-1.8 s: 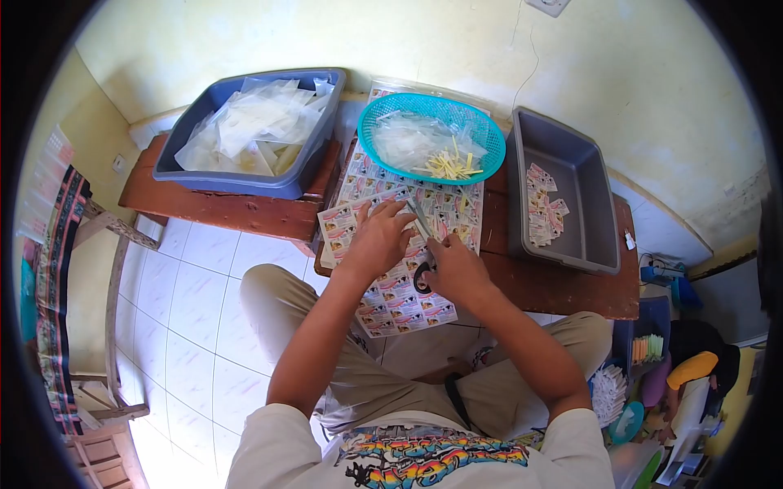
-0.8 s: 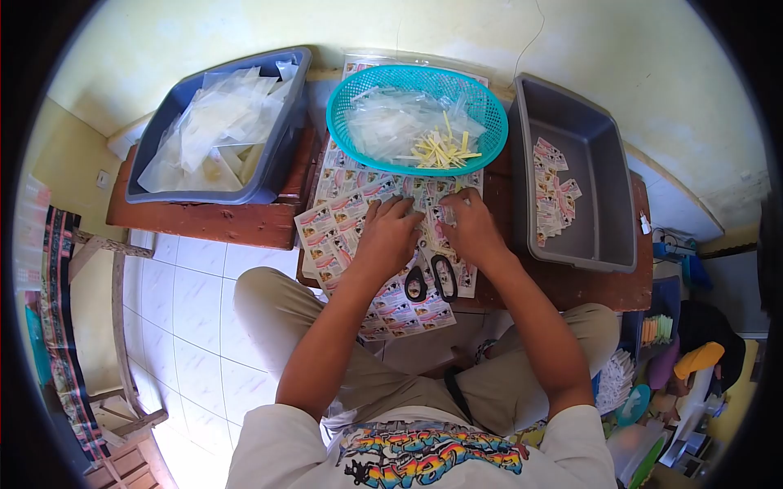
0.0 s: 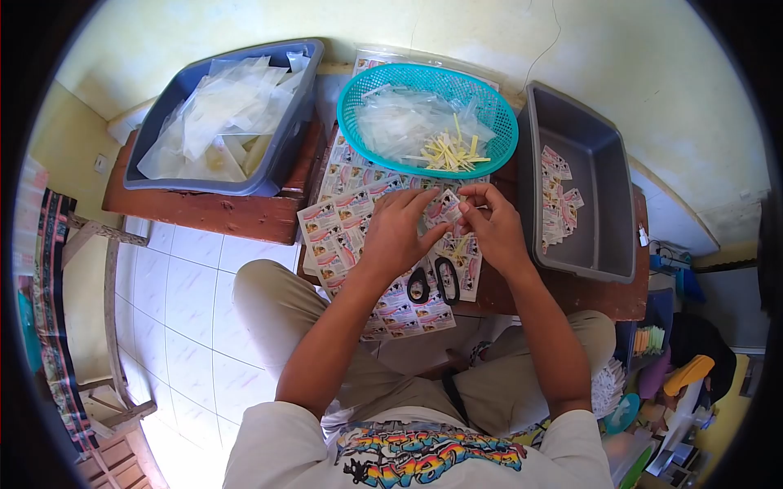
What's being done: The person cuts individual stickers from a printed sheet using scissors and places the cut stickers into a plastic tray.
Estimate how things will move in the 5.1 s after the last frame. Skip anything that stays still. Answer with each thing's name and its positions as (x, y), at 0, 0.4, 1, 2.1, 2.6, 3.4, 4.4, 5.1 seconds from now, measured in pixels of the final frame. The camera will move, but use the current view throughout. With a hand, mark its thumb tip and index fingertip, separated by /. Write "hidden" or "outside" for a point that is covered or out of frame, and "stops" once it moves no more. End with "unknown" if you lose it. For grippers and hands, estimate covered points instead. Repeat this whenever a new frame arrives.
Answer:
black-handled scissors: (431, 256) (431, 256) (431, 256) (427, 257) (433, 252) (464, 252) stops
small stack of cut stickers: (444, 211) (448, 213) (443, 226) (407, 220) (408, 218) (435, 208) hidden (438, 215)
left hand: (443, 226)/(436, 191) (435, 234)/(442, 194) (435, 244)/(446, 208) (402, 239)/(404, 205) (405, 238)/(407, 205) (428, 229)/(436, 209) unknown
right hand: (461, 206)/(461, 194) (465, 212)/(458, 201) (454, 224)/(452, 216) (422, 282)/(434, 242) (434, 282)/(443, 239) (451, 308)/(464, 236) stops

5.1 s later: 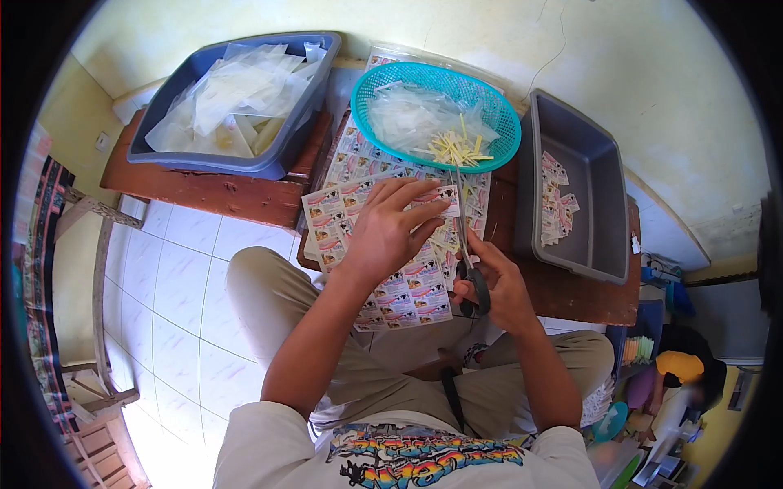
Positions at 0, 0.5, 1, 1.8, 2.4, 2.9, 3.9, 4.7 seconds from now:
black-handled scissors: (464, 238) (463, 238) (463, 238) (461, 238) (460, 246) (464, 243) (456, 242) (480, 256)
small stack of cut stickers: (445, 202) (445, 201) (444, 201) (444, 201) (440, 200) (439, 203) (441, 209) (472, 201)
right hand: (449, 290)/(463, 226) (447, 289)/(463, 228) (448, 289)/(462, 227) (447, 288)/(462, 226) (445, 286)/(459, 230) (459, 283)/(460, 235) (465, 277)/(459, 236) (476, 212)/(472, 204)

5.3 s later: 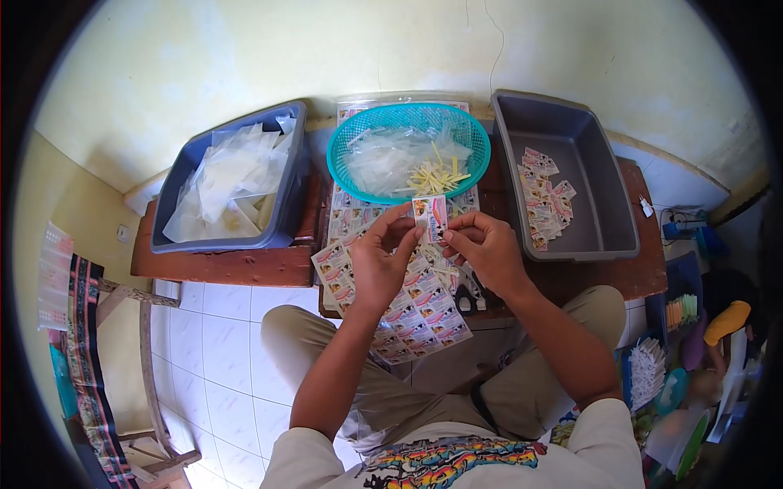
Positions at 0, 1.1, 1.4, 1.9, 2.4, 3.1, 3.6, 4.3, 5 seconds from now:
black-handled scissors: (460, 279) (454, 268) (457, 265) (455, 265) (439, 263) (437, 257) stops
small stack of cut stickers: (429, 219) (414, 223) (413, 223) (409, 216) (404, 211) (415, 216) stops
left hand: (420, 231)/(411, 206) (405, 229)/(403, 222) (404, 230)/(402, 221) (400, 222)/(396, 214) (396, 217)/(393, 212) (406, 223)/(405, 217) unknown
right hand: (446, 233)/(445, 231) (467, 303)/(465, 262) (472, 296)/(469, 257) (471, 303)/(468, 259) (454, 319)/(452, 250) (448, 309)/(449, 242) stops

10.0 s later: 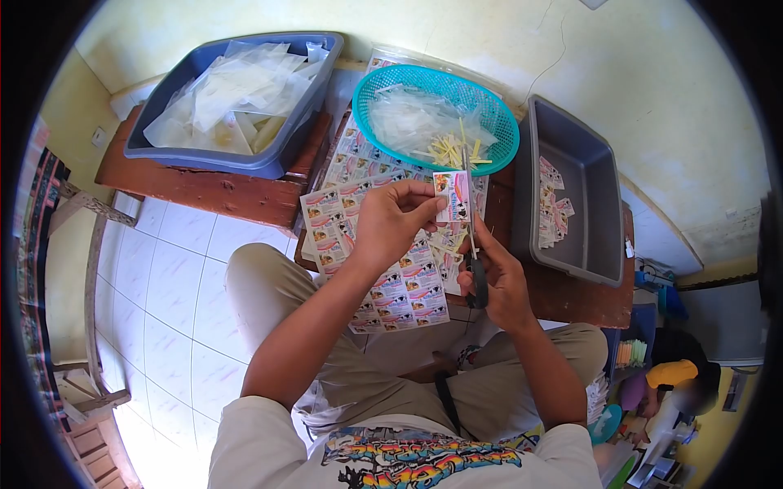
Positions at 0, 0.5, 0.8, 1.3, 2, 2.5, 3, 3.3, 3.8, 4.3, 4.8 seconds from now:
black-handled scissors: (471, 226) (473, 228) (474, 227) (476, 227) (468, 245) (463, 243) (458, 239) (455, 240) (460, 252) stops
small stack of cut stickers: (451, 197) (452, 197) (455, 203) (456, 204) (446, 194) (443, 190) (446, 191) (449, 200) (452, 217) (465, 221) (456, 217)
left hand: (443, 198)/(440, 198) (442, 199)/(439, 198) (445, 206)/(442, 205) (446, 206)/(444, 204) (437, 198)/(434, 191) (435, 192)/(431, 186) (436, 193)/(435, 184) (435, 197)/(434, 188) (440, 207)/(448, 194) (461, 224)/(470, 189) (448, 238)/(465, 204)
right hand: (452, 280)/(474, 213) (454, 282)/(474, 213) (456, 280)/(477, 213) (456, 277)/(478, 212) (449, 282)/(465, 225) (449, 284)/(461, 227) (460, 282)/(457, 238) (458, 278)/(455, 237) (473, 239)/(472, 220) (474, 223)/(473, 217) (471, 225)/(468, 218)

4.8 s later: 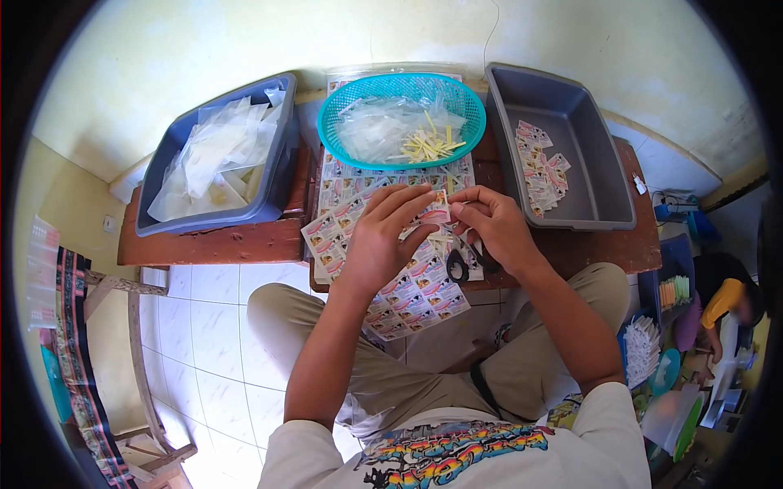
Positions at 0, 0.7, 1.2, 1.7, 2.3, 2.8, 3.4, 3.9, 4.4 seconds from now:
black-handled scissors: (459, 240) (456, 238) (460, 230) (465, 223) (460, 220) stops
small stack of cut stickers: (434, 208) (429, 202) (426, 197) (420, 182) (432, 187) stops
right hand: (452, 211)/(450, 204) (459, 270)/(459, 223) (464, 261)/(462, 214) (466, 287)/(466, 219) (463, 282)/(460, 209) stops

